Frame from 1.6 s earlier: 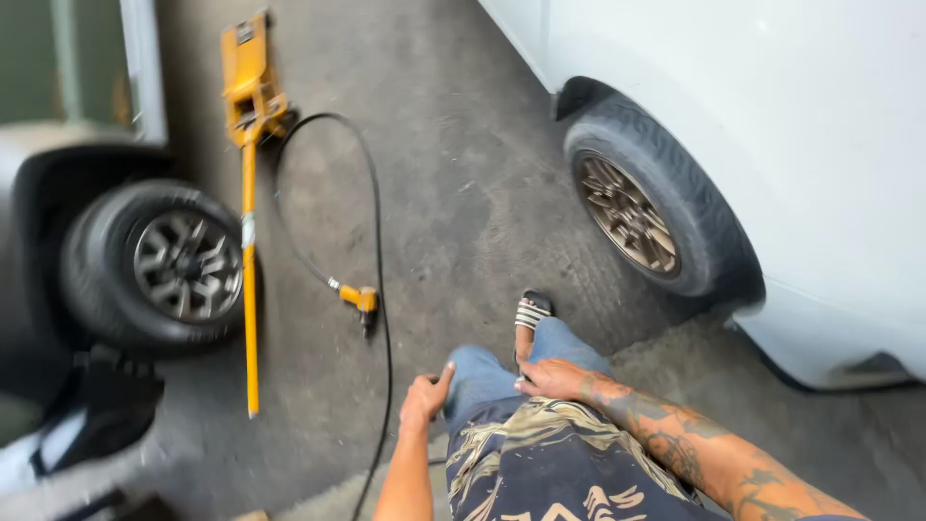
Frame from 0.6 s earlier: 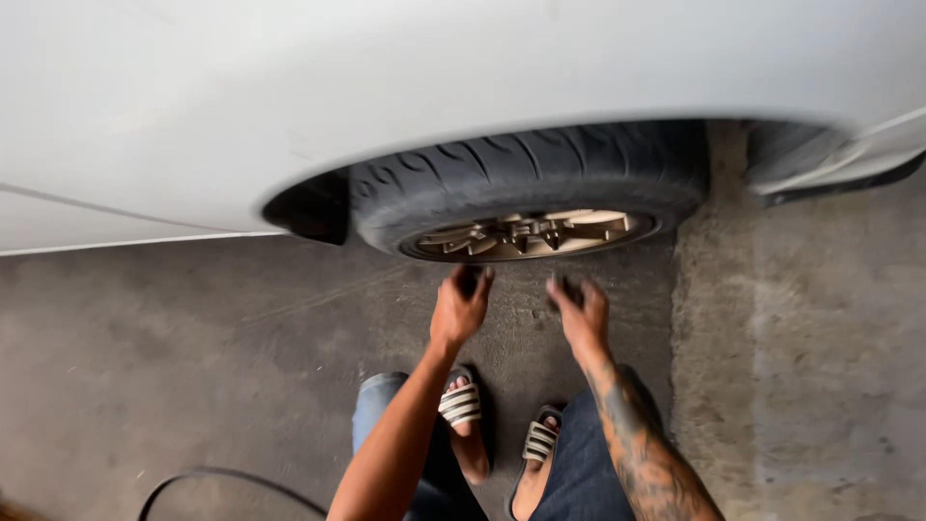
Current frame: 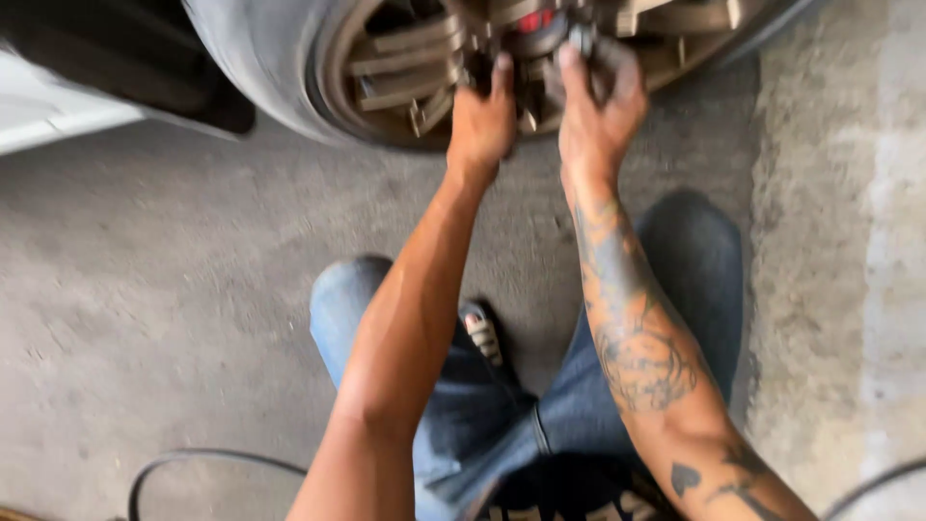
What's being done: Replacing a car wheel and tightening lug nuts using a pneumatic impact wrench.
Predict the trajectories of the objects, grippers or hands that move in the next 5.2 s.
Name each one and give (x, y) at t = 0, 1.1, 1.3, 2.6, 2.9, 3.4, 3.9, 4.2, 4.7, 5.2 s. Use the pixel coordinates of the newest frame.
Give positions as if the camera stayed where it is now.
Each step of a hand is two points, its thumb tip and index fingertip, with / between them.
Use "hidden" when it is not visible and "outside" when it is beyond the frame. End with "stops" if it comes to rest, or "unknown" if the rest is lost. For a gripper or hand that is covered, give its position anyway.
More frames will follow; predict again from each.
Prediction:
silver lug nut: (582, 39) hidden hidden (594, 22) (592, 19) (593, 23) (598, 28) (611, 17) stops
silver lug nut: hidden hidden hidden hidden hidden hidden hidden (542, 103) (548, 97) (515, 65)
left hand: (506, 56)/(515, 97) (543, 74)/(526, 97) (541, 72)/(520, 95) (541, 84)/(518, 99) (538, 90)/(520, 98) (518, 102)/(530, 110) (520, 84)/(534, 110) (522, 99)/(538, 106) (525, 87)/(523, 99) (523, 109)/(516, 102)
right hand: (572, 52)/(585, 41) (601, 39)/(607, 23) (608, 35)/(603, 24) (597, 26)/(571, 44) (601, 25)/(573, 38) (613, 29)/(573, 42) (620, 31)/(577, 49) (534, 122)/(543, 91) (536, 108)/(550, 76) (507, 76)/(524, 69)

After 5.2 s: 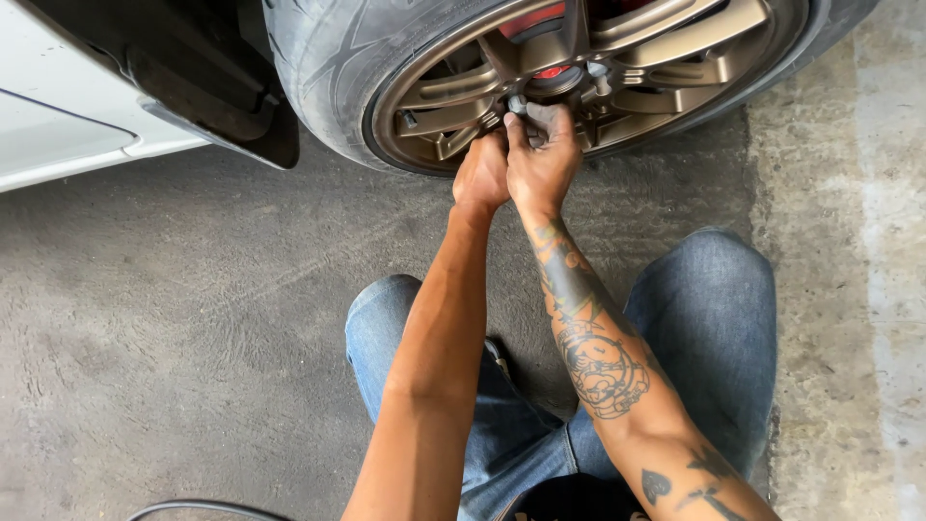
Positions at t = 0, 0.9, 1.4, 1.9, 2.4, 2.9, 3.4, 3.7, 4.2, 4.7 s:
silver lug nut: (517, 104) (512, 97) (513, 103) (515, 96) (517, 95) (520, 90) (519, 95) (515, 85) (507, 87) (507, 82)
left hand: (524, 144)/(517, 140) (529, 154)/(514, 148) (530, 154)/(515, 138) (528, 149)/(521, 138) (529, 151)/(517, 143) (532, 153)/(520, 137) (530, 156)/(521, 138) (531, 142)/(520, 130) (523, 132)/(519, 136) (486, 106)/(529, 115)
right hand: (509, 113)/(525, 108) (510, 104)/(525, 106) (518, 97)/(527, 99) (519, 111)/(526, 106) (514, 109)/(520, 112) (521, 97)/(528, 107) (526, 91)/(529, 102) (515, 88)/(522, 91) (508, 86)/(518, 93) (491, 158)/(509, 136)

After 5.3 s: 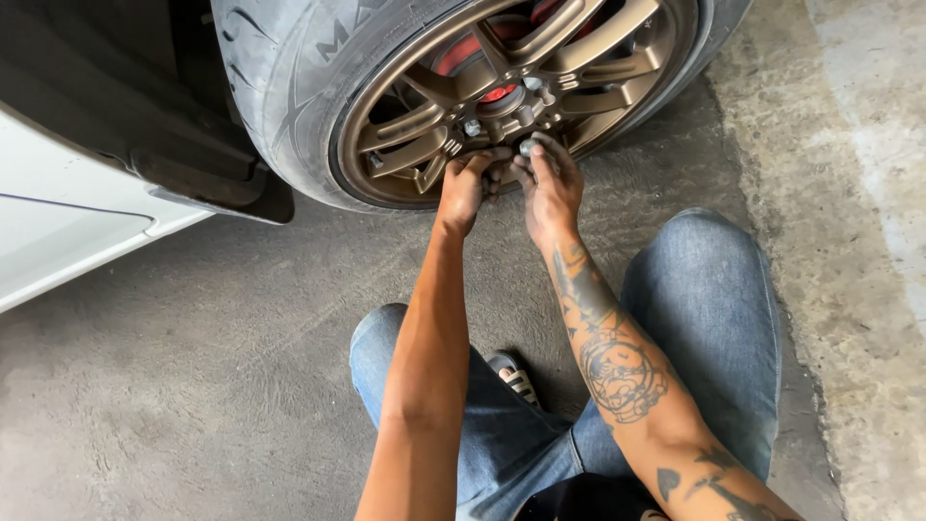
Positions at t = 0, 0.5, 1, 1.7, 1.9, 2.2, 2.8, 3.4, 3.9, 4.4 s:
silver lug nut: (528, 148) (525, 115) (528, 114) (526, 115) (525, 114) (524, 116) (526, 118) (529, 111) (522, 103) (535, 101)
right hand: (533, 148)/(533, 139) (523, 118)/(534, 115) (527, 121)/(533, 118) (535, 113)/(516, 129) (530, 114)/(514, 140) (536, 114)/(511, 130) (536, 115)/(514, 128) (537, 109)/(516, 124) (536, 103)/(516, 117) (545, 101)/(526, 114)

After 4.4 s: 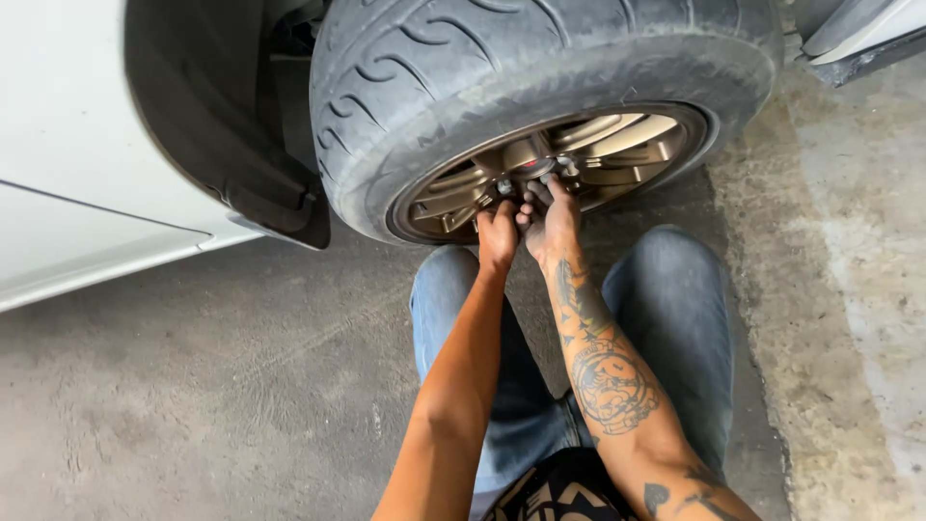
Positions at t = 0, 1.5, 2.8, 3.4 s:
car wheel with bronze rim: (543, 145) (574, 106) (569, 160) (567, 169)
silver lug nut: (548, 178) hidden (587, 201) (587, 201)
left hand: (506, 201)/(520, 208) (366, 167)/(335, 159) (363, 138)/(337, 118) (392, 166)/(371, 162)
right hand: (555, 174)/(537, 183) (760, 142)/(834, 88) (832, 59)/(805, 21) (839, 63)/(846, 36)

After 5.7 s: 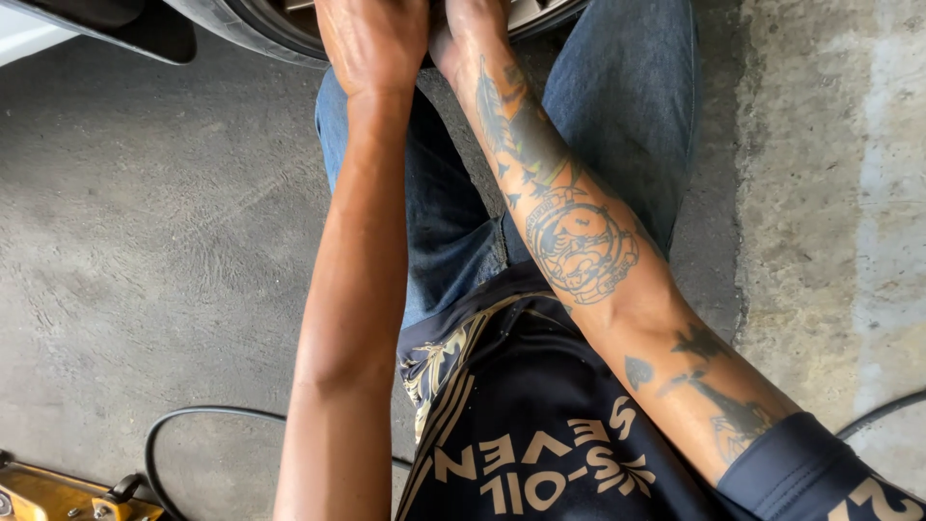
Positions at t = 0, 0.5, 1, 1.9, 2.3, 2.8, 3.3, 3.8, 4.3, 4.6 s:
right hand: (602, 33)/(594, 42) outside unknown

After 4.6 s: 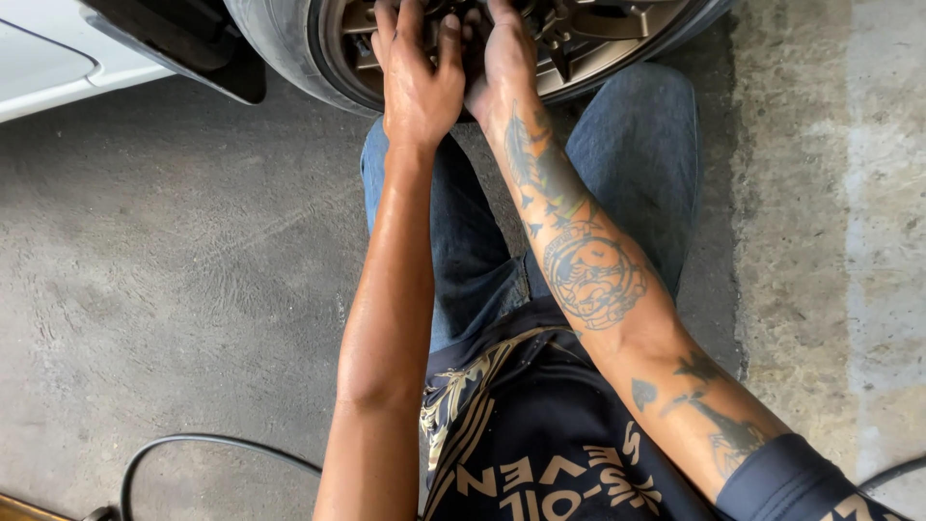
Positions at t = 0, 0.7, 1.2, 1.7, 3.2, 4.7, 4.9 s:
left hand: (452, 22)/outside (445, 25)/outside (454, 24)/outside (456, 21)/outside outside outside unknown
right hand: outside/(472, 4) outside outside outside outside outside outside

